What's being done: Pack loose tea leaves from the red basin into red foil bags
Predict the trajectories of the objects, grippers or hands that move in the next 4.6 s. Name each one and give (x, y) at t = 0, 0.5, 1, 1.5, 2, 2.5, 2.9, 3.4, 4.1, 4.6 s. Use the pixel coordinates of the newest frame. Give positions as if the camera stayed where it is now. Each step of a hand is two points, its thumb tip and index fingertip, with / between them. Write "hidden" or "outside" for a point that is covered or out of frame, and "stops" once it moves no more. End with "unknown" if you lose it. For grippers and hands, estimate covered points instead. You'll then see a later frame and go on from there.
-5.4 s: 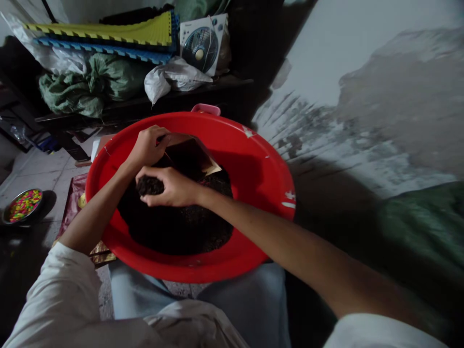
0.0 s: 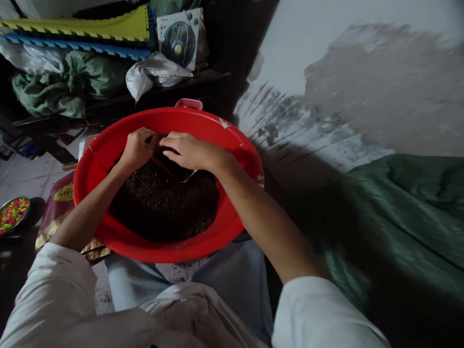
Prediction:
red foil tea bag with gold label: (174, 164) (177, 158) (176, 160) (176, 161) (173, 165) (172, 162) (172, 158) (172, 121) (183, 116) (166, 134)
handful of dark tea leaves: hidden hidden hidden (154, 219) (165, 147) hidden hidden hidden hidden hidden
left hand: (155, 138)/(160, 142) (153, 138)/(157, 143) (157, 139)/(160, 145) (155, 140)/(159, 146) (156, 140)/(160, 146) (154, 140)/(158, 146) (152, 136)/(156, 144) (118, 101)/(125, 101) (126, 106)/(131, 103) (112, 100)/(115, 97)
right hand: (164, 153)/(157, 151) (166, 214)/(173, 213) unknown

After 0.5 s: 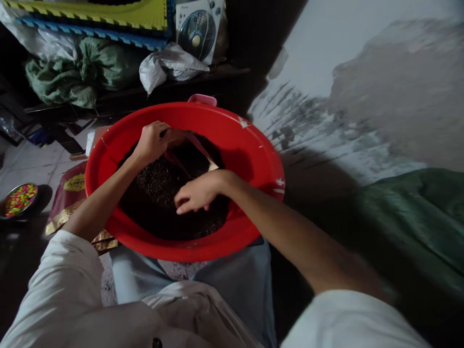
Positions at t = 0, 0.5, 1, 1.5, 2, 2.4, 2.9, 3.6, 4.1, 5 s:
red foil tea bag with gold label: (192, 155) (191, 157) (191, 158) (187, 162) (187, 159) (187, 154) (195, 115) (207, 110) (186, 129) (227, 85)
handful of dark tea leaves: hidden hidden (163, 215) (182, 142) hidden hidden hidden hidden hidden hidden
left hand: (169, 132)/(172, 137) (173, 133)/(175, 140) (171, 134)/(174, 141) (171, 134)/(174, 140) (169, 134)/(172, 141) (169, 130)/(171, 139) (140, 89)/(146, 90) (148, 95)/(151, 93) (135, 88)/(136, 85) (187, 168)/(181, 158)

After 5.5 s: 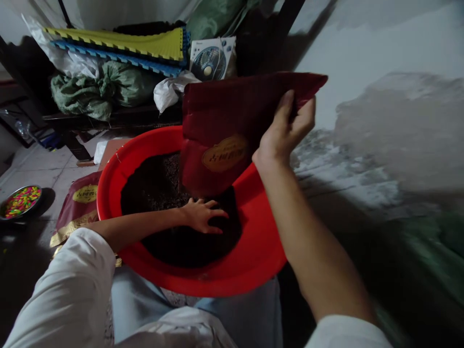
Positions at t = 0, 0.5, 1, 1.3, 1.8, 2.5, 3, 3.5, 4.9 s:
red foil tea bag with gold label: (228, 133) (242, 135) (244, 136) (243, 136) (235, 138) (219, 147) (205, 153) (206, 154) (204, 165)
left hand: (223, 234)/(228, 216) (181, 185)/(192, 177) (163, 170)/(166, 170) (170, 154)/(165, 162) (168, 160)/(171, 152) (177, 129)/(170, 134) (174, 126)/(168, 126) (179, 130)/(169, 133) (187, 144)/(185, 138)
right hand: (295, 91)/(281, 96) (303, 106)/(294, 110) (304, 109)/(293, 113) (302, 110)/(291, 115) (286, 111)/(283, 119) (261, 120)/(257, 123) (247, 125)/(246, 124) (242, 131)/(240, 125) (230, 141)/(222, 140)

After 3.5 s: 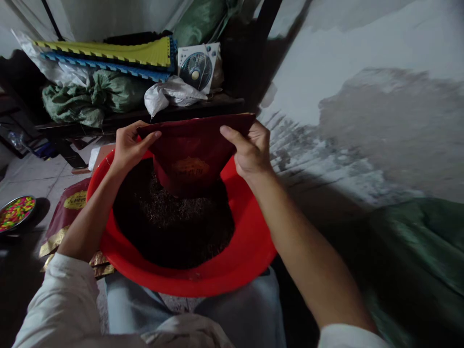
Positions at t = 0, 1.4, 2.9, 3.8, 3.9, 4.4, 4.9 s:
red foil tea bag with gold label: (191, 155) (190, 165) (188, 170) (186, 169) (186, 169) (186, 166) (184, 163)
left hand: (162, 133)/(154, 136) (171, 146)/(169, 140) (183, 158)/(182, 149) (177, 151)/(176, 144) (175, 149)/(174, 143) (167, 145)/(166, 140) (159, 139)/(158, 136)
right hand: (221, 131)/(221, 126) (212, 140)/(204, 141) (193, 151)/(186, 150) (200, 146)/(194, 145) (201, 145)/(195, 144) (204, 141)/(200, 143) (210, 139)/(206, 139)

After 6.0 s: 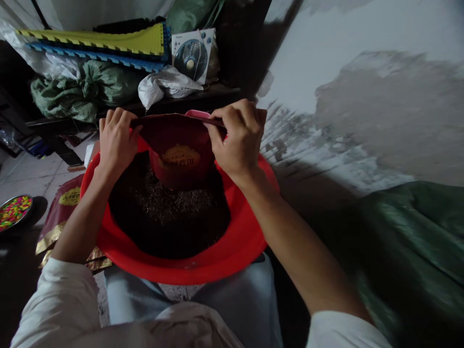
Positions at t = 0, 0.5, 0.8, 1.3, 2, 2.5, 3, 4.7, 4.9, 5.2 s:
red foil tea bag with gold label: (180, 151) (180, 150) (180, 147) (181, 146) (170, 157) outside outside hidden hidden hidden
left hand: (143, 124)/(139, 123) (139, 124)/(137, 123) (136, 123)/(132, 122) (135, 123)/(135, 121) (139, 124)/(142, 125) outside outside unknown
right hand: (206, 123)/(207, 121) (210, 120)/(216, 118) (218, 116)/(220, 112) (223, 113)/(224, 110) (196, 131)/(194, 118) (175, 175)/(175, 160) (175, 191)/(173, 176) (161, 195)/(154, 196) (163, 199)/(159, 200) (163, 198)/(158, 199)

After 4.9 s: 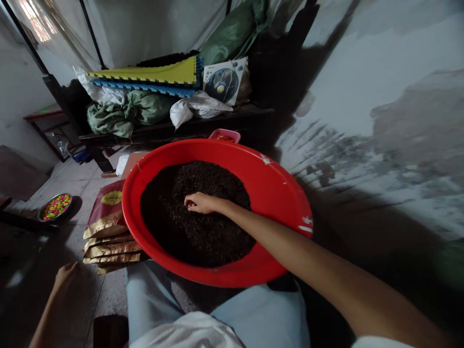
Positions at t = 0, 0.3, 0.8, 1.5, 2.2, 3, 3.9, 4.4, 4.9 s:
red foil tea bag with gold label: (107, 205) (107, 205) (107, 206) (72, 178) (159, 188) (165, 193) (164, 189) (177, 164) (194, 153)
left hand: (82, 257)/(78, 265) (74, 234)/(77, 239) (92, 222)/(91, 226) (48, 201)/(40, 203) (150, 136)/(147, 125) (201, 224)/(197, 206) (190, 204)/(191, 204) (203, 179)/(202, 181) (214, 187)/(209, 173)
right hand: (189, 209)/(185, 209) (190, 207)/(185, 208) (189, 204)/(185, 201) (193, 200)/(187, 199) (224, 192)/(216, 190) (228, 193)/(217, 189) (224, 200)/(218, 195) (216, 197)/(214, 190) unknown

